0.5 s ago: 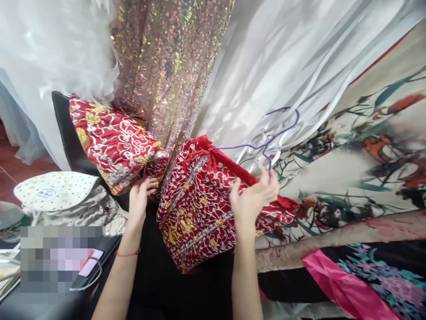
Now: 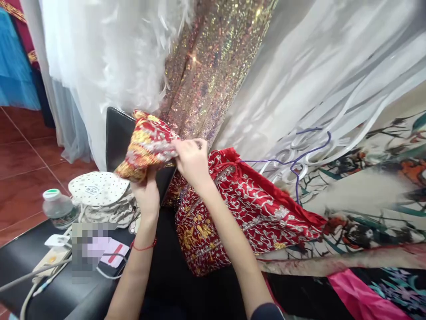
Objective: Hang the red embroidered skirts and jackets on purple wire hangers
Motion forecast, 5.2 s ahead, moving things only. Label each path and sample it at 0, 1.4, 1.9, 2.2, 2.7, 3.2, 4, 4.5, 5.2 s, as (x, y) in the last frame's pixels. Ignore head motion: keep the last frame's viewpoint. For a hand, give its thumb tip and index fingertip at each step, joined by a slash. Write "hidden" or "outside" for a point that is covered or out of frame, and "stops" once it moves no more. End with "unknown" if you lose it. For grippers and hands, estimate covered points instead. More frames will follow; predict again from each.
red and gold embroidered jacket: (152, 149) (192, 170) (187, 174) (195, 161) (216, 153) (212, 180) (224, 186) (228, 189) (240, 183)
purple wire hanger: (294, 164) (294, 164) (294, 164) (294, 164) (294, 164) (294, 164) (313, 162) stops
left hand: (155, 165)/(148, 160) (206, 134)/(199, 138) (193, 142)/(188, 140) (197, 146)/(191, 141) (214, 150)/(211, 152) (240, 153)/(248, 150) (285, 151)/(271, 157) (292, 156)/(278, 164) (261, 180)/(262, 164)
right hand: (178, 153)/(168, 144) (202, 134)/(199, 133) (202, 141)/(205, 139) (236, 121)/(234, 122) (257, 129)/(251, 125) (269, 153)/(261, 150) (287, 177)/(289, 186) (273, 183)/(275, 187) (321, 196)/(315, 196)

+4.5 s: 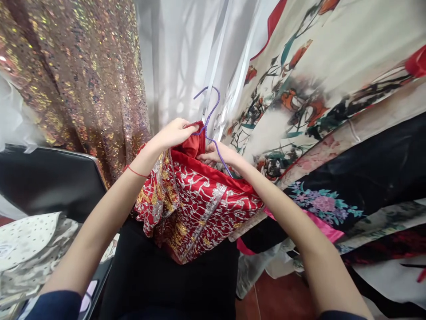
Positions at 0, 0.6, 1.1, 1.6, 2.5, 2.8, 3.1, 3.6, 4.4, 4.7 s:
red and gold embroidered jacket: (163, 182) (170, 171) (164, 171) (140, 176) (156, 162) (152, 155) (180, 156) (178, 161) (164, 173) (171, 170)
left hand: (199, 128)/(193, 140) (184, 161)/(177, 146) (146, 172)/(145, 173) (137, 129)/(123, 142) (160, 134)/(161, 141) unknown
right hand: (200, 159)/(203, 161) (235, 154)/(233, 156) (224, 149)/(222, 159) (230, 166)/(229, 172) (242, 169)/(236, 170) (262, 169)/(261, 177) (277, 180)/(277, 190) (260, 186)/(265, 196) (263, 183)/(267, 196) (268, 181)/(271, 194)

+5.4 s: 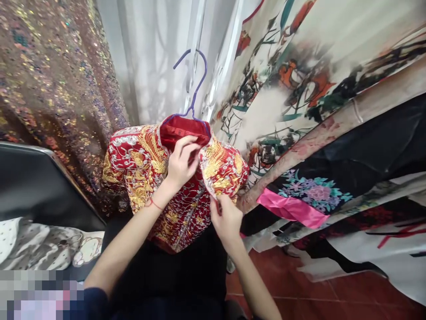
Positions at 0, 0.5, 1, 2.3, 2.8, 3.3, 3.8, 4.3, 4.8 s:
red and gold embroidered jacket: (176, 164) (178, 172) (188, 179) (177, 178) (172, 168) (171, 169) (176, 174) (179, 168) (181, 167)
left hand: (197, 154)/(201, 149) (202, 187)/(205, 183) (189, 173)/(193, 172) (182, 214)/(179, 214) (167, 191)/(167, 191) (153, 208)/(145, 213) (191, 228)/(190, 234) (177, 201)/(176, 202) (157, 211)/(159, 214)
right hand: (212, 198)/(211, 205) (248, 170)/(241, 170) (251, 163)/(259, 177) (226, 160)/(231, 155) (224, 162)/(229, 157) (210, 161)/(221, 146) (200, 155)/(218, 139) (199, 166)/(214, 151) (172, 224)/(172, 225)

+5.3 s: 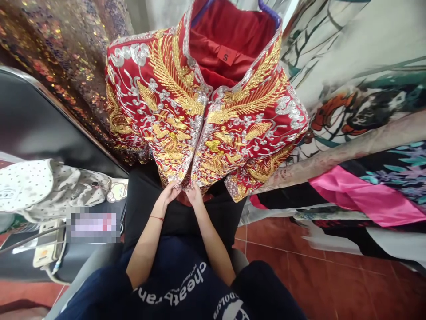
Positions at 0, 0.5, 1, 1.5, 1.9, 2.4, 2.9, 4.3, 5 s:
left hand: (176, 177)/(179, 178) (184, 184)/(180, 187) (185, 185)/(184, 185) (185, 185)/(186, 182) (186, 187)/(186, 182) (187, 187)/(186, 184) (188, 187)/(186, 183) (187, 189)/(186, 186) (184, 188)/(176, 197)
right hand: (193, 178)/(189, 179) (186, 189)/(190, 188) (185, 190)/(188, 188) (185, 191)/(188, 187) (186, 190)/(189, 188) (187, 188)/(190, 187) (189, 186)/(191, 184) (187, 185)/(188, 193) (191, 170)/(190, 175)

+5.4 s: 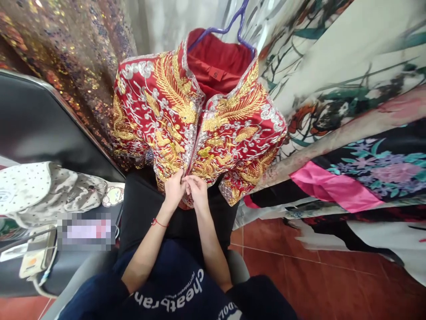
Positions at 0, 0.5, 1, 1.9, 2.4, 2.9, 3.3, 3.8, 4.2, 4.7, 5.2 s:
red and gold embroidered jacket: (200, 129) (199, 130) (198, 130) (195, 130) (194, 130) (196, 130) (199, 137) (197, 136) (198, 138) (199, 130) (199, 128)
purple wire hanger: (242, 12) (242, 12) (242, 12) (242, 12) (242, 12) (242, 12) (242, 12) (242, 12) (237, 16) (234, 23) (232, 25)
left hand: (184, 179)/(186, 178) (184, 178)/(184, 175) (184, 179)/(186, 180) (189, 149)/(187, 155) (193, 150)/(193, 154) (193, 148)/(193, 149) (200, 94)/(192, 83) (187, 81)/(183, 65) (168, 64)/(159, 71) (172, 54)/(150, 76) (166, 62)/(146, 82)
right hand: (186, 174)/(184, 181) (189, 148)/(185, 153) (192, 136)/(185, 142) (192, 147)/(188, 155) (199, 126)/(192, 132) (196, 123)/(194, 129) (195, 120)/(192, 131) (197, 109)/(202, 130) (242, 86)/(247, 86) (252, 78)/(242, 103) (248, 82)/(239, 108)

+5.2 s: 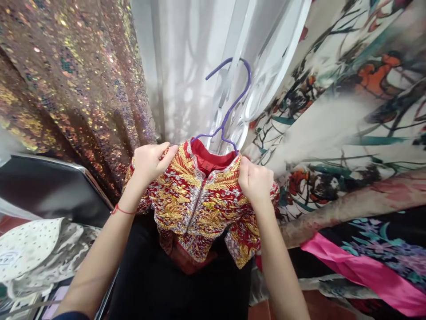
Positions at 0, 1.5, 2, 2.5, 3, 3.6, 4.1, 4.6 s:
red and gold embroidered jacket: (201, 196) (200, 198) (199, 196) (201, 201) (201, 203) (203, 203) (206, 191) (205, 187)
left hand: (175, 147)/(159, 161) (173, 150)/(159, 165) (174, 150)/(159, 165) (175, 153)/(163, 169) (176, 155)/(164, 170) (177, 153)/(163, 169) (178, 186)/(169, 176) (190, 223)/(184, 226)
right hand: (241, 158)/(238, 172) (247, 164)/(239, 176) (239, 179)/(244, 171) (209, 190)/(209, 192) (214, 196)/(209, 189) (209, 190)/(205, 196) (195, 221)/(197, 230) unknown

